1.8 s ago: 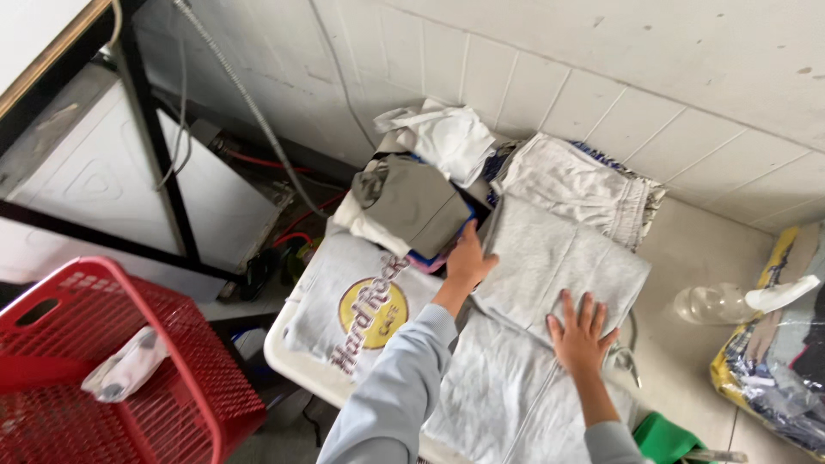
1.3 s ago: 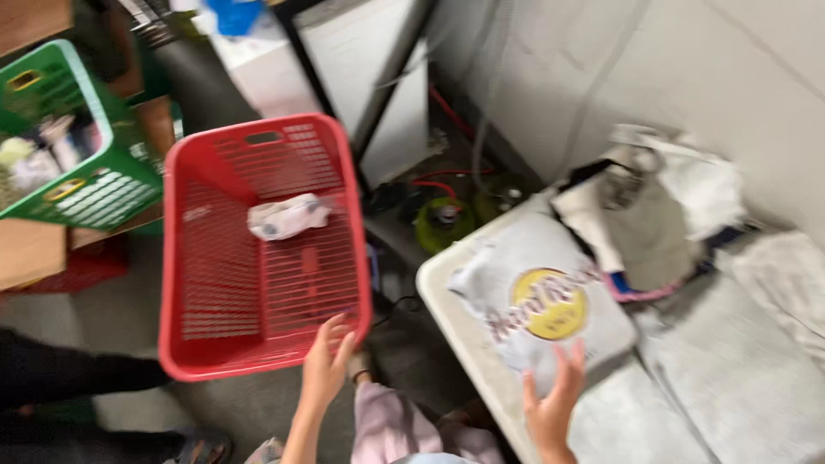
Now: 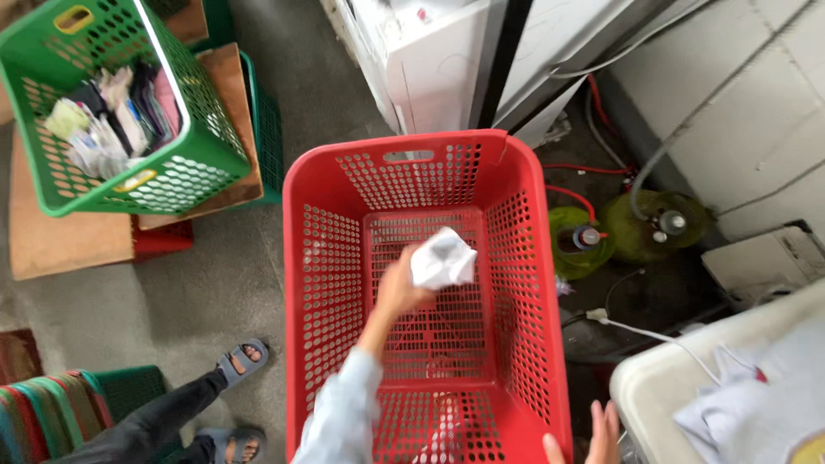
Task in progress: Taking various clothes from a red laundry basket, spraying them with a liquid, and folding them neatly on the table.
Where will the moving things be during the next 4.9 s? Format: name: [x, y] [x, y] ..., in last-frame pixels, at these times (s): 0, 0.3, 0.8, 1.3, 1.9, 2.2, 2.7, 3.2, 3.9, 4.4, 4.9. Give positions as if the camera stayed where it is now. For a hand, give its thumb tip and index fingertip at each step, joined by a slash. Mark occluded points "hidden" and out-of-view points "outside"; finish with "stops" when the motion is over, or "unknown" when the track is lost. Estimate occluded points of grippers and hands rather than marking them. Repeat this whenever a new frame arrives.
bunch of white and grey socks: [442, 260] [564, 435] outside outside outside outside stops
left hand: [431, 299]/[421, 256] outside/[531, 396] outside outside outside outside outside outside outside outside outside
right hand: [548, 440]/[599, 409] outside/[597, 420] outside outside outside outside outside outside outside outside outside

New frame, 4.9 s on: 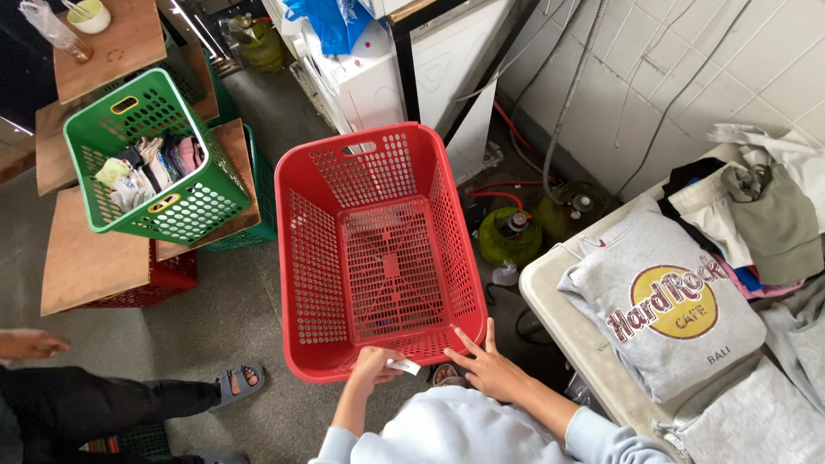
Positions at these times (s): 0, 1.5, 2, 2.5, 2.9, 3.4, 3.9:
small white paper label: [405, 366] [580, 377] [569, 373] [572, 372] [568, 370] [574, 373] [579, 364]
left hand: [402, 363]/[405, 364] [583, 367]/[585, 365] [570, 368]/[562, 368] [579, 367]/[569, 367] [565, 365]/[562, 365] [567, 364]/[565, 364] [554, 361]/[559, 370]
right hand: [471, 381]/[447, 355] [592, 365]/[586, 362] [571, 361]/[577, 359] [572, 363]/[595, 357] [573, 353]/[593, 363] [577, 379]/[594, 393] outside

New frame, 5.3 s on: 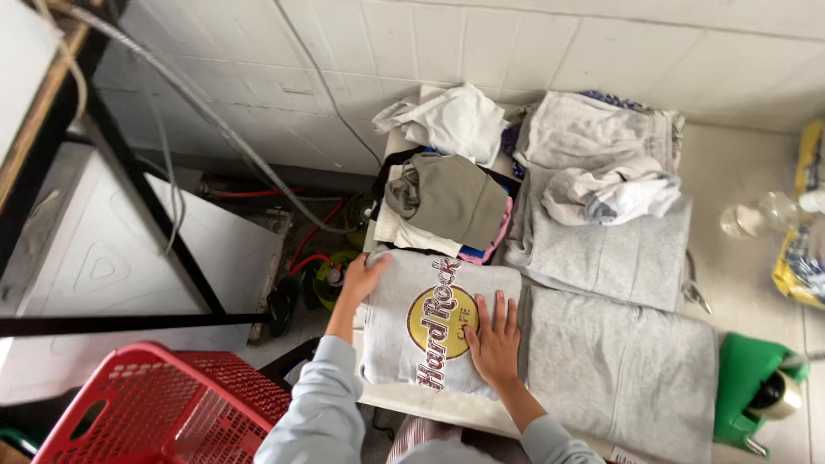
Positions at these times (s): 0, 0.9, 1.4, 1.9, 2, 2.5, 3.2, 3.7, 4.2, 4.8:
bunch of white and grey socks: [610, 193] [610, 193] [610, 193] [610, 193] [610, 193] [610, 193] [610, 193] [595, 192] [724, 281] [742, 287]
left hand: [392, 261]/[382, 265] [388, 264]/[356, 248] [454, 320]/[458, 288] [475, 335]/[475, 303] [488, 349]/[490, 316] [583, 399]/[570, 372] [619, 398]/[625, 365] unknown
right hand: [468, 334]/[480, 304] [442, 325]/[455, 295] [460, 321]/[477, 294] [517, 331]/[530, 309] [556, 340]/[576, 322] [616, 394]/[652, 374] [636, 220]/[634, 170] [606, 206]/[587, 180] [750, 298]/[758, 269] [633, 354]/[661, 327]

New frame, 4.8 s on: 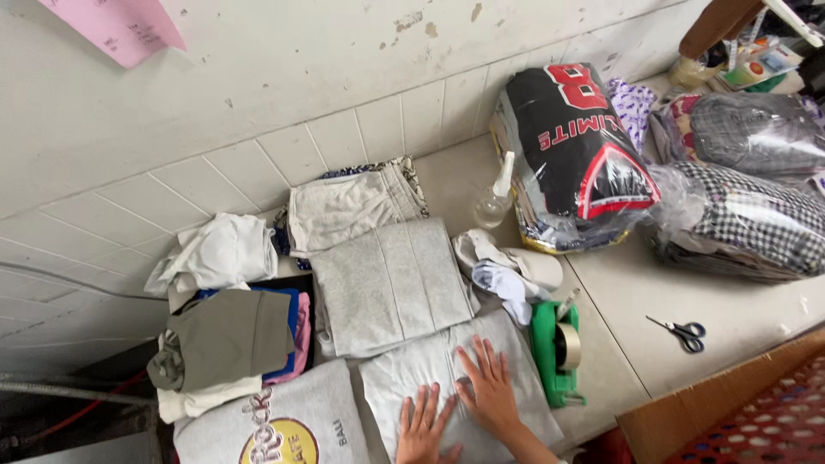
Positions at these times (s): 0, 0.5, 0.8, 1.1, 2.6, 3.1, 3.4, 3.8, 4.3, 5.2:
clear spray bottle with white nozzle: [494, 198] [494, 198] [494, 198] [495, 194] [423, 267] [306, 335] [361, 394] outside outside outside
left hand: [463, 450]/[454, 399] [445, 428]/[433, 401] [451, 438]/[426, 406] [423, 422]/[426, 404] unknown
right hand: [460, 380]/[463, 345] [494, 326]/[500, 314] [488, 215]/[524, 189] [484, 186]/[504, 165] [396, 276]/[417, 258] [271, 338]/[288, 310] [326, 397]/[330, 378] outside outside outside

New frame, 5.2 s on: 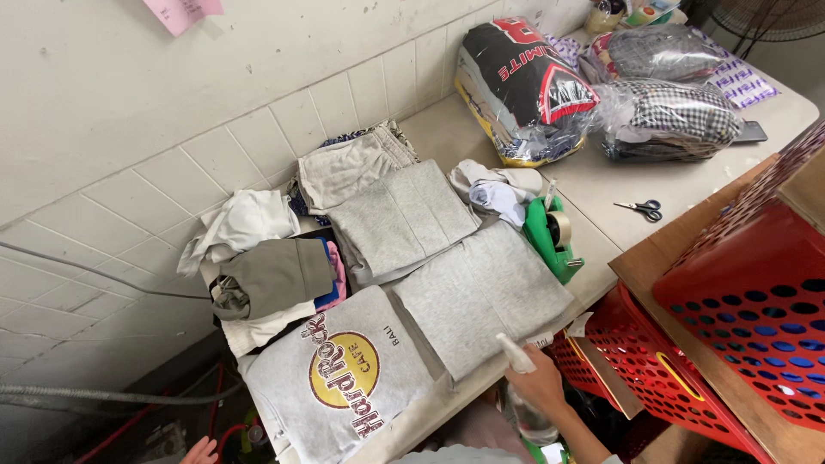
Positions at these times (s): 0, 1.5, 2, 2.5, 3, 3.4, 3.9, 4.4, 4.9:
clear spray bottle with white nozzle: [527, 393] [384, 204] [342, 240] [412, 319] [399, 346] [379, 324] [377, 326] [391, 322] [395, 331]
right hand: [511, 372]/[517, 366] [370, 190]/[382, 191] [311, 243]/[317, 214] [399, 323]/[390, 316] [377, 346]/[372, 341] [354, 325]/[356, 312] [353, 327]/[354, 311] [370, 328]/[371, 316] [376, 332]/[372, 315]

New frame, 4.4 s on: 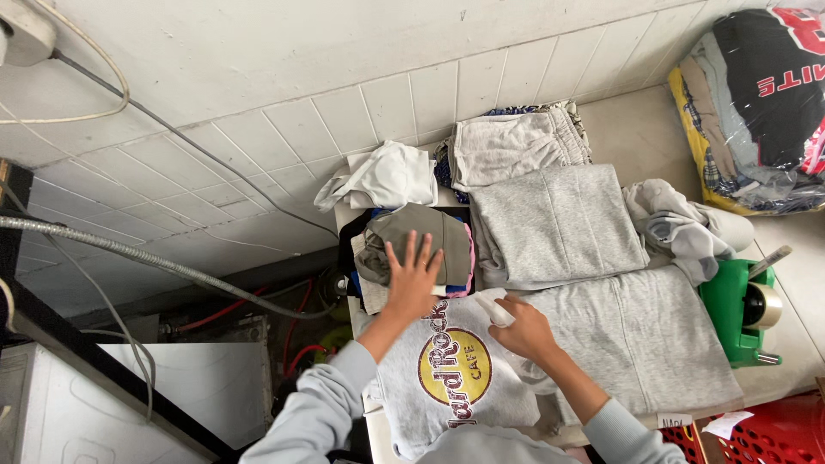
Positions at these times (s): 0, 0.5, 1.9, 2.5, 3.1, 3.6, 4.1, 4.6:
clear spray bottle with white nozzle: [516, 340] [523, 355] [528, 354] [498, 303] [532, 333] [526, 337] [506, 316] [575, 354]
stack of small garments with olive one on top: [412, 250] [411, 248] [412, 250] [387, 235] [404, 247] stops
left hand: [436, 303]/[444, 260] [448, 272]/[457, 262] [459, 295]/[467, 285] [415, 253]/[423, 253] [466, 275]/[472, 266] [456, 282]/[452, 269] [459, 281]/[454, 263] [490, 293]/[472, 278]
right hand: [492, 337]/[494, 323] [502, 348]/[499, 327] [501, 345]/[499, 322] [478, 303]/[478, 285] [512, 328]/[508, 307] [503, 334]/[498, 309] [479, 316]/[494, 303] [563, 347]/[556, 336]

